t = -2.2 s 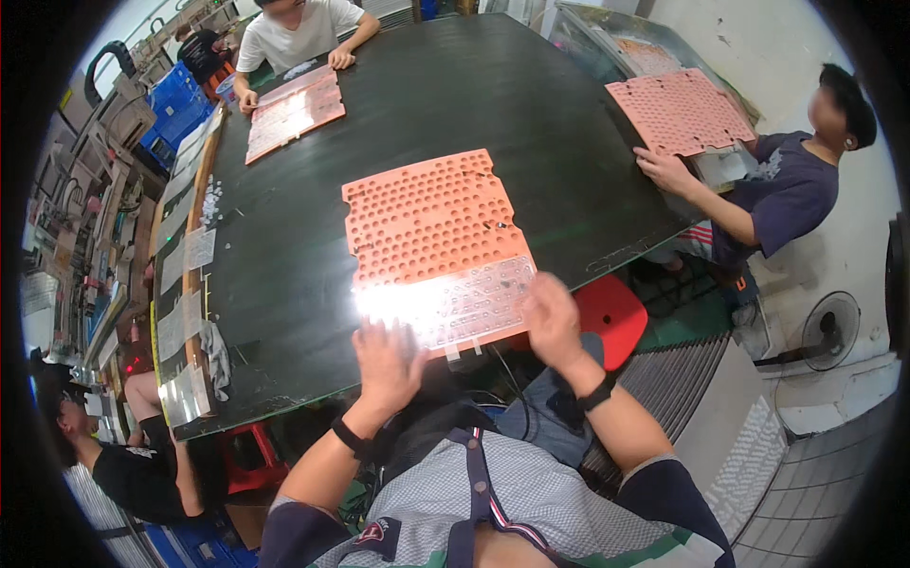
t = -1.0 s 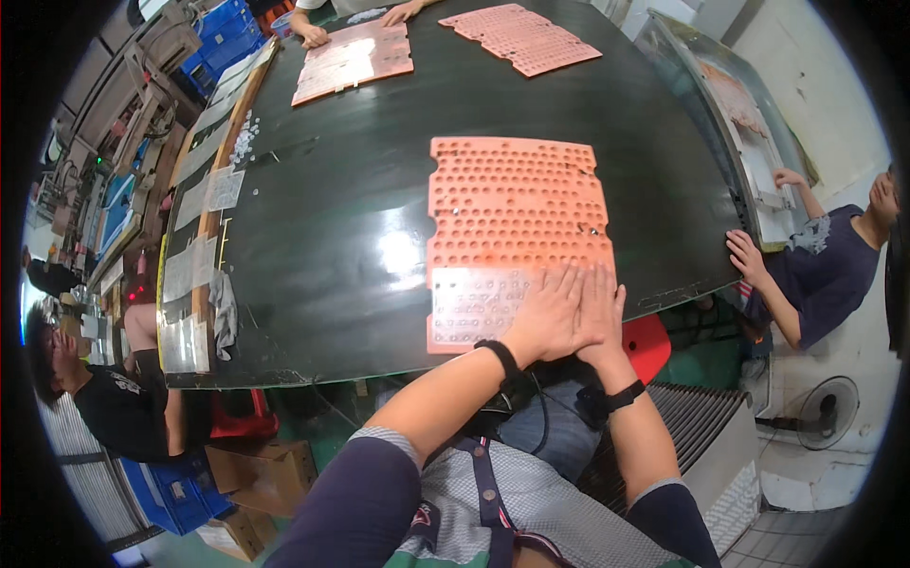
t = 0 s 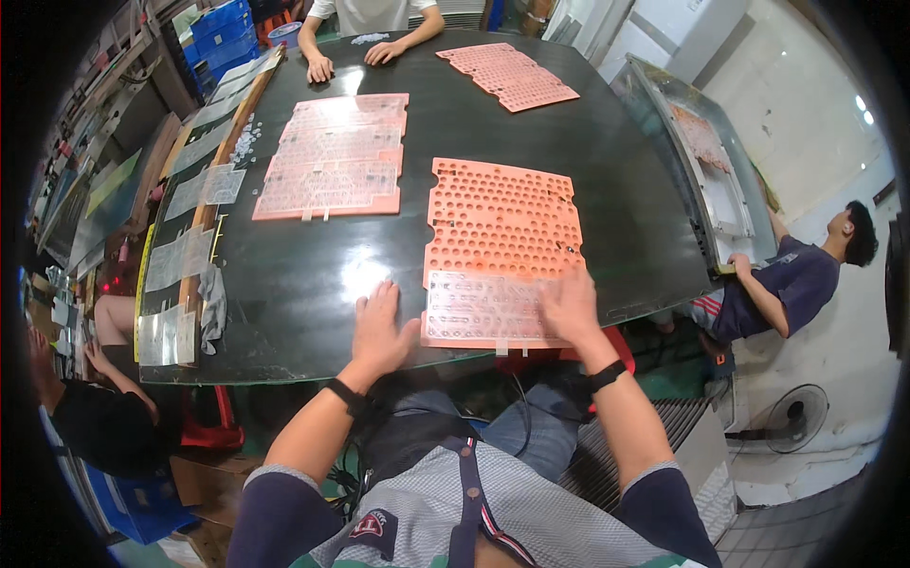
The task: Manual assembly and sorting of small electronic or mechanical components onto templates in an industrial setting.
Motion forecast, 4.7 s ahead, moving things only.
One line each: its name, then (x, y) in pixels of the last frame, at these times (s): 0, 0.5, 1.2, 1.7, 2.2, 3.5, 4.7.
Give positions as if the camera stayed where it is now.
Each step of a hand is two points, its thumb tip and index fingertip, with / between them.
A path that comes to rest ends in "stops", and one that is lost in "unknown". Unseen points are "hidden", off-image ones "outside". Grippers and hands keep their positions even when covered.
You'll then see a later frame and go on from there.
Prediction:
orange perforated template tray: (503, 248) (628, 205) stops
clear keyboard membrane sheet: (503, 308) (501, 311) (768, 308) (597, 555) outside hidden hidden
orange perforated template tray: (337, 153) (337, 153) (337, 153) (337, 153) (337, 153) (337, 153) (337, 208)
clear keyboard membrane sheet: (350, 114) (350, 114) (350, 114) hidden hidden hidden (330, 155)
clear keyboard membrane sheet: (338, 148) (338, 148) (338, 148) hidden hidden hidden (332, 198)
clear keyboard membrane sheet: (328, 190) (328, 190) (328, 190) hidden hidden hidden (332, 255)
left hand: (416, 323)/(396, 287) (402, 326)/(394, 308) (627, 421)/(640, 398) (572, 540)/(594, 542) (524, 525)/(538, 536) (563, 472)/(582, 455) (317, 297)/(288, 263)
right hand: (535, 291)/(559, 267) (444, 293)/(452, 292) (789, 325)/(785, 342) outside outside (700, 528)/(695, 523) (374, 266)/(390, 220)

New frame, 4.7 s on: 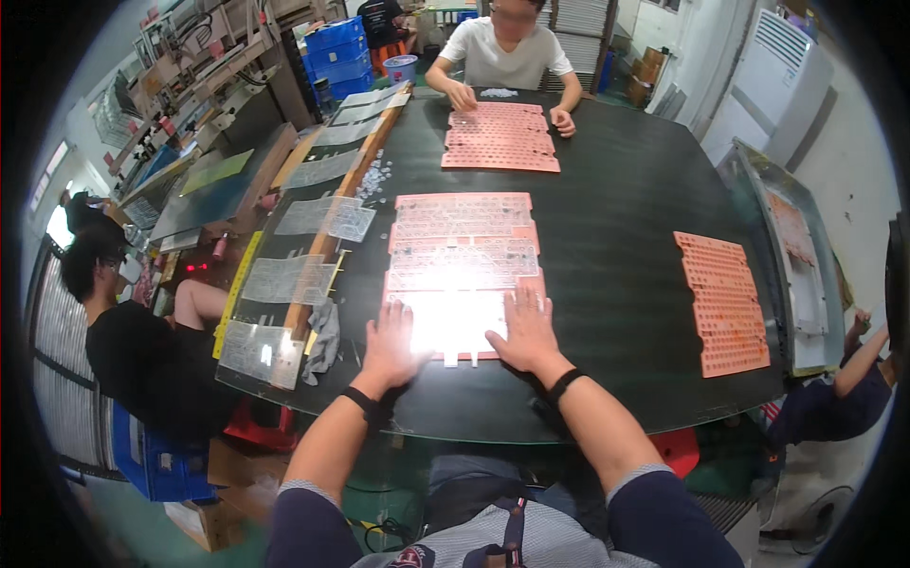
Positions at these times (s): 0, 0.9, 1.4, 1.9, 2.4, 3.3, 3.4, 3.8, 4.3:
orange perforated template tray: (464, 270) (601, 352) (585, 353) stops
clear keyboard membrane sheet: (464, 216) (614, 293) (596, 289) stops
clear keyboard membrane sheet: (464, 261) (602, 343) (586, 345) stops
clear keyboard membrane sheet: (462, 321) (596, 407) (584, 412) stops
left hand: (427, 350)/(403, 310) (568, 419)/(557, 364) (523, 409)/(502, 355) (594, 370)/(572, 321) (603, 367)/(588, 318) (644, 318)/(618, 279) (643, 319)/(623, 277) (606, 319)/(591, 273) (578, 308)/(557, 263)
right hand: (490, 333)/(512, 292) (601, 417)/(637, 382) (614, 389)/(651, 362) (604, 343)/(627, 312) (619, 354)/(644, 319) (622, 307)/(639, 276) (625, 313)/(639, 277) unknown

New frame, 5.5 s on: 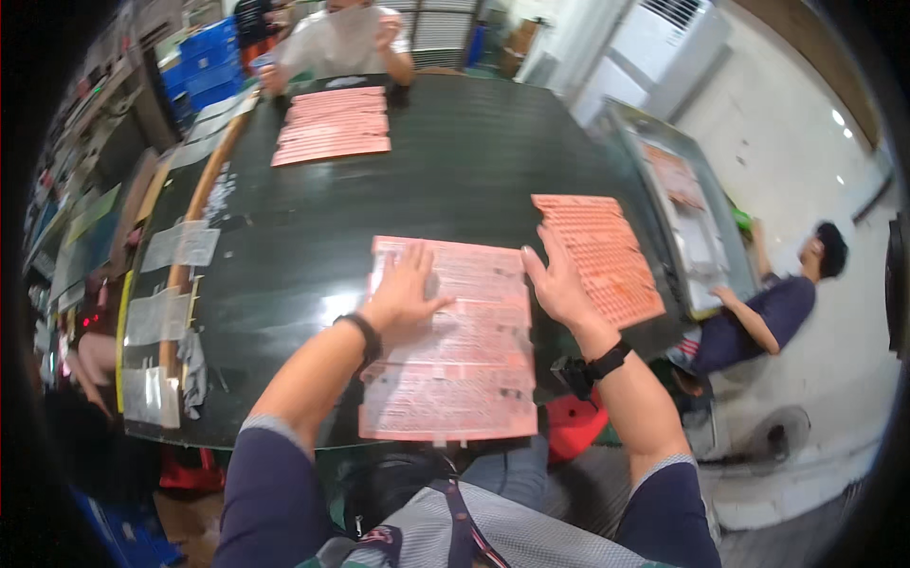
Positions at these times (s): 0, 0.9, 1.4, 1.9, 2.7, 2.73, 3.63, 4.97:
clear keyboard membrane sheet: (449, 270) (449, 270) (459, 271) (466, 269) (728, 356) (734, 368) (663, 499) hidden
clear keyboard membrane sheet: (449, 331) (449, 331) (449, 331) (449, 331) (449, 331) (449, 331) (449, 331) (528, 312)
left hand: (453, 306)/(436, 256) (562, 538)/(585, 516) (406, 534)/(392, 528) (397, 525)/(396, 519) (487, 550)/(486, 536) (490, 551)/(491, 536) (482, 528)/(501, 513) (436, 555)/(453, 521)
right hand: (531, 255)/(545, 230) (829, 144)/(815, 128) (392, 272)/(408, 264) (450, 236)/(457, 240) (776, 353)/(769, 360) (779, 367)/(772, 373) (636, 539)/(632, 543) (559, 290)/(566, 302)

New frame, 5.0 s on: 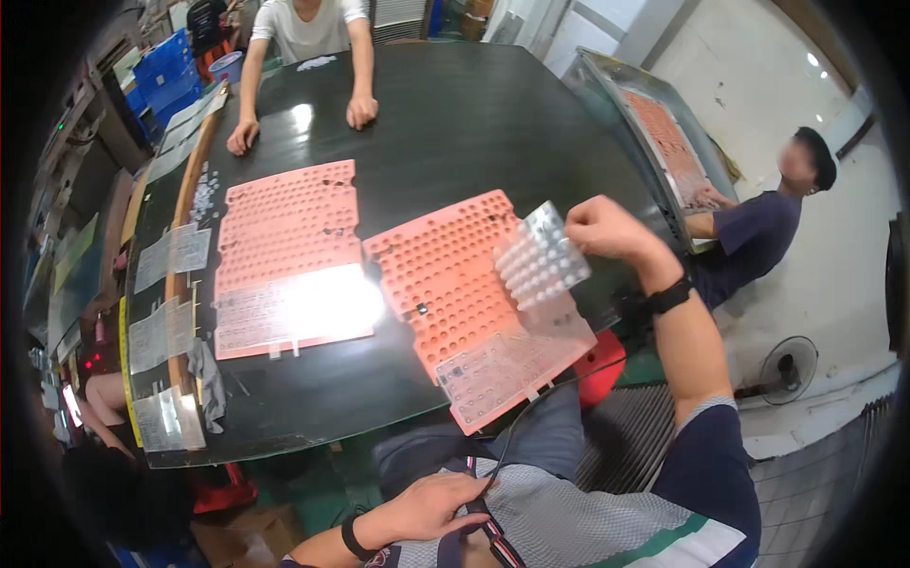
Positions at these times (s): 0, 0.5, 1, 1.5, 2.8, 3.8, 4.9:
orange perforated template tray: (476, 305) (476, 305) (476, 305) (476, 305) (476, 305) (476, 305) (503, 296)
clear keyboard membrane sheet: (537, 261) (667, 216) (745, 363) (697, 519) hidden hidden hidden
clear keyboard membrane sheet: (512, 369) (512, 369) (512, 369) (512, 369) (512, 369) (564, 330) (756, 379)
left hand: (490, 521)/(499, 483) (531, 518)/(546, 483) (530, 517)/(558, 490) (527, 510)/(556, 496) (524, 526)/(551, 514) (503, 539)/(514, 507) (513, 410)/(533, 365)
right hand: (566, 234)/(575, 246) (710, 195)/(711, 198) (795, 351)/(792, 360) outside (658, 515)/(662, 512) (583, 314)/(587, 313) (795, 358)/(796, 359)

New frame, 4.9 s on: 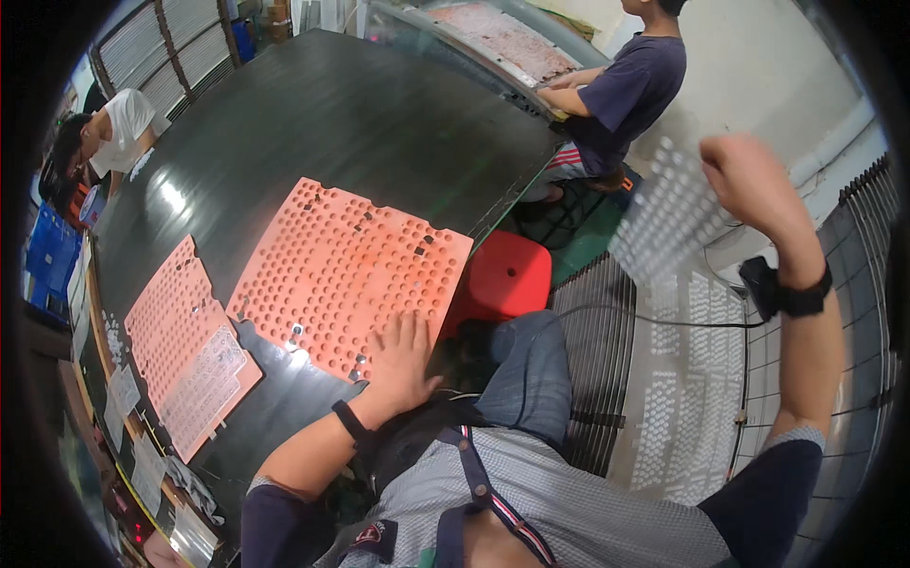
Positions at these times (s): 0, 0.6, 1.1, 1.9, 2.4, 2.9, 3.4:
orange perforated template tray: (351, 277) (355, 267) (355, 267) (365, 266) (360, 259) stops
clear keyboard membrane sheet: (668, 213) (446, 109) (420, 231) (417, 244) (412, 234) (398, 222) (439, 166)
left hand: (429, 374)/(420, 322) (371, 360)/(373, 330) (403, 333)/(392, 311) (405, 315)/(402, 309) (484, 277)/(480, 273) (453, 250)/(450, 235) (399, 136)/(387, 136)
right hand: (705, 167)/(708, 168) (550, 89)/(548, 98) (486, 250)/(481, 255) (485, 270)/(473, 278) (498, 258)/(472, 271) (482, 257)/(458, 269) (485, 226)/(470, 224)

